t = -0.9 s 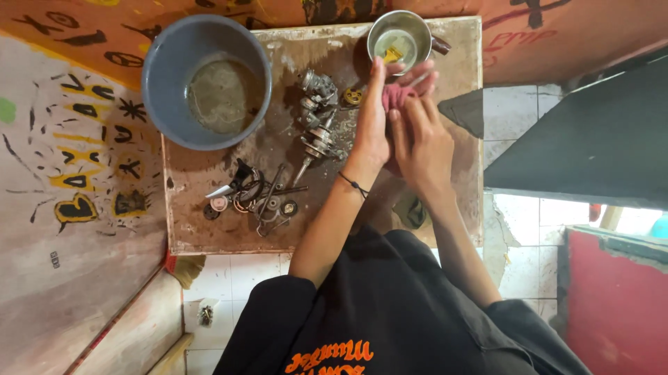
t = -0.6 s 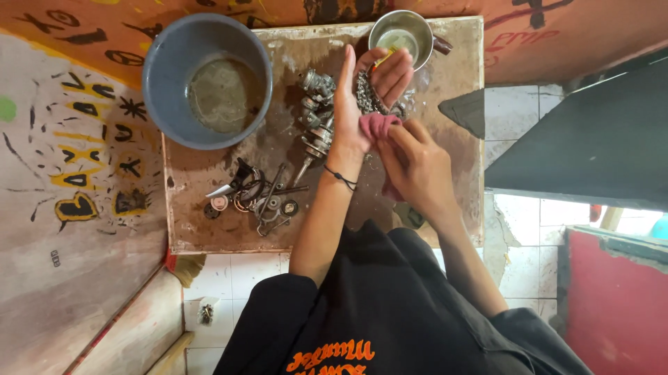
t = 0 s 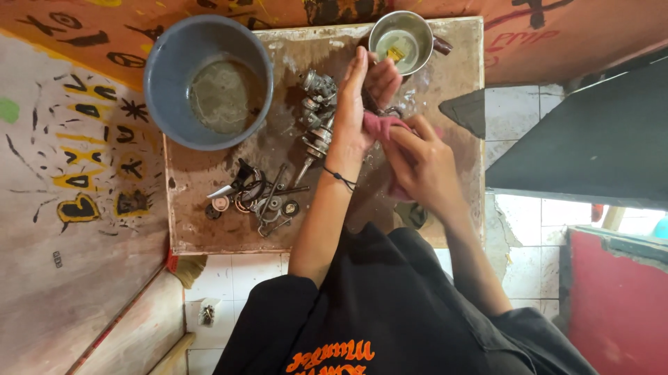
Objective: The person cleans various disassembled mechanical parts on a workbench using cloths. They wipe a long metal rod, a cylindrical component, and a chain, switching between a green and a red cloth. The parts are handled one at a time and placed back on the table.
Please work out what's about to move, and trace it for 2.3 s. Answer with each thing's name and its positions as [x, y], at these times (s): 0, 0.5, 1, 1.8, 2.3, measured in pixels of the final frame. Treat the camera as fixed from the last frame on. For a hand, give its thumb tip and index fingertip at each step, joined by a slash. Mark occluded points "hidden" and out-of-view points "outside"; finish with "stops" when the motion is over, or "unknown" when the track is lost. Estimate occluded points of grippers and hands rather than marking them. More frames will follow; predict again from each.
red cloth: [384, 128] [388, 131] [408, 119] [404, 126] [400, 129]
left hand: [357, 54]/[371, 59] [363, 56]/[370, 53] [364, 59]/[368, 50] [359, 64]/[370, 101] [339, 61]/[355, 103]
right hand: [388, 146]/[387, 134] [388, 157]/[385, 141] [403, 141]/[404, 133] [396, 147]/[397, 138] [396, 146]/[392, 139]

